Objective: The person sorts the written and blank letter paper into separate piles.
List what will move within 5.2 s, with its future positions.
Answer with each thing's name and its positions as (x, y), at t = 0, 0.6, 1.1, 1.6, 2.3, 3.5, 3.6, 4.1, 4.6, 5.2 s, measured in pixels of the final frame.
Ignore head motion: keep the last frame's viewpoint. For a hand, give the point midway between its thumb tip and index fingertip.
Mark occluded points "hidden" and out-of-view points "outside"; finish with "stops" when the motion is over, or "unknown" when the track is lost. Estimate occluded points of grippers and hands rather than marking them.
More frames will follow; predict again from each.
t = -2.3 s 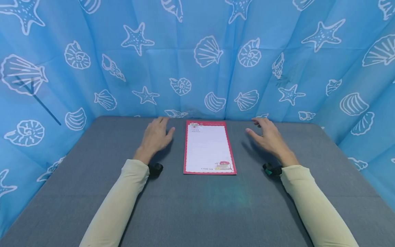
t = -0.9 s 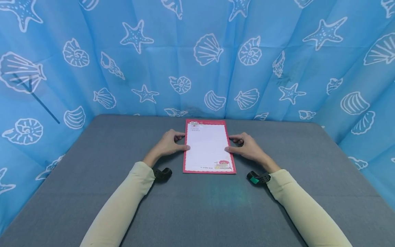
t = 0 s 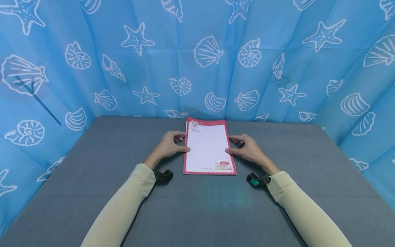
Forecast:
red-bordered letter paper: (208, 145) (208, 147) (208, 143) (199, 137) (168, 131) (156, 145) stops
left hand: (191, 142) (192, 145) (190, 141) (182, 130) (151, 128) (140, 140) (140, 141) (140, 144) (140, 142) (169, 136)
right hand: (232, 144) (233, 144) (235, 141) (226, 134) (196, 126) (181, 141) (181, 141) (181, 142) (182, 141) (199, 134)

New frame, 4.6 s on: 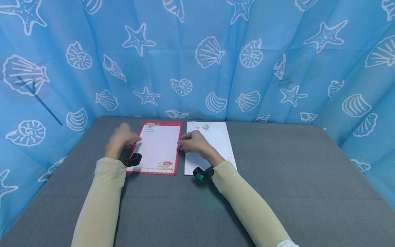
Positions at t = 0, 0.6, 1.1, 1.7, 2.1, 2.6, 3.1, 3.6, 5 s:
white paper with leaf motifs: (214, 143) (214, 143) (214, 143) (214, 143) (210, 147) (211, 147) (215, 145) (226, 141) (262, 146)
left hand: (141, 142) (170, 136) (186, 138) (193, 148) (195, 147) (194, 139) (195, 139) (204, 137) (243, 148)
right hand: (183, 142) (200, 134) (229, 129) (234, 137) (230, 142) (232, 134) (236, 134) (246, 132) (285, 138)

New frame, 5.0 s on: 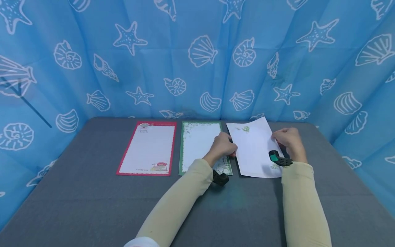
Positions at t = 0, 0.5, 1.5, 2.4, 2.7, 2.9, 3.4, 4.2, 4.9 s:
left hand: (237, 147) (238, 151) (227, 137) (197, 134) (190, 133) (187, 135) (188, 146) (189, 142) (183, 134)
right hand: (278, 137) (282, 139) (272, 138) (244, 133) (233, 136) (228, 139) (227, 143) (226, 143) (224, 131)

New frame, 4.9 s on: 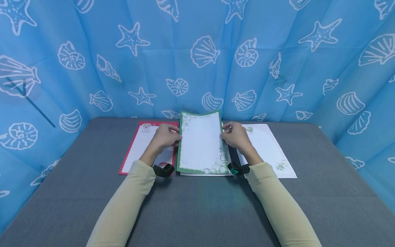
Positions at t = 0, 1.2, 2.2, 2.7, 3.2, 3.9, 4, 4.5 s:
green-bordered letter paper: (201, 143) (171, 138) (156, 146) (155, 146) stops
left hand: (185, 134) (153, 128) (139, 137) (138, 142) (137, 140) (167, 131) (172, 132) (184, 138)
right hand: (226, 131) (198, 131) (181, 144) (179, 146) (180, 146) (201, 131) (206, 131) (226, 137)

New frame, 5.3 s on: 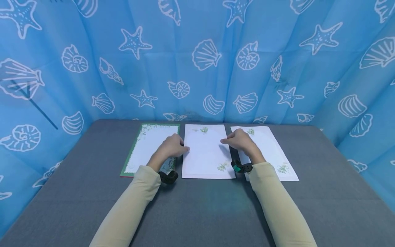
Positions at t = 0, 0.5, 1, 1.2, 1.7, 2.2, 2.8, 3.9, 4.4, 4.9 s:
white paper with leaf motifs: (206, 150) (208, 148) (219, 145) (223, 144) (243, 146) (256, 150) (259, 151) stops
left hand: (189, 151) (193, 141) (200, 139) (206, 139) (225, 142) (238, 146) (243, 151) (244, 150) (246, 150) (235, 145)
right hand: (228, 143) (232, 136) (240, 132) (245, 131) (264, 134) (276, 138) (282, 139) (283, 139) (282, 139) (270, 135)

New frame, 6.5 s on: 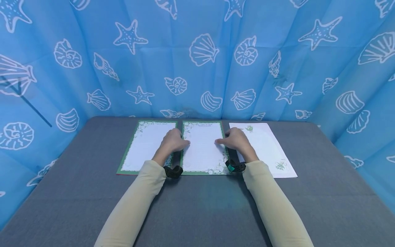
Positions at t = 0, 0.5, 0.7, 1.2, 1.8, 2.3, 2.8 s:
green-bordered letter paper: (204, 147) (204, 148) (203, 147) (200, 145) (176, 143) (161, 144) (153, 145)
left hand: (188, 142) (188, 141) (186, 140) (185, 132) (162, 129) (147, 131) (140, 133)
right hand: (226, 142) (225, 141) (224, 136) (221, 128) (203, 131) (189, 133) (181, 135)

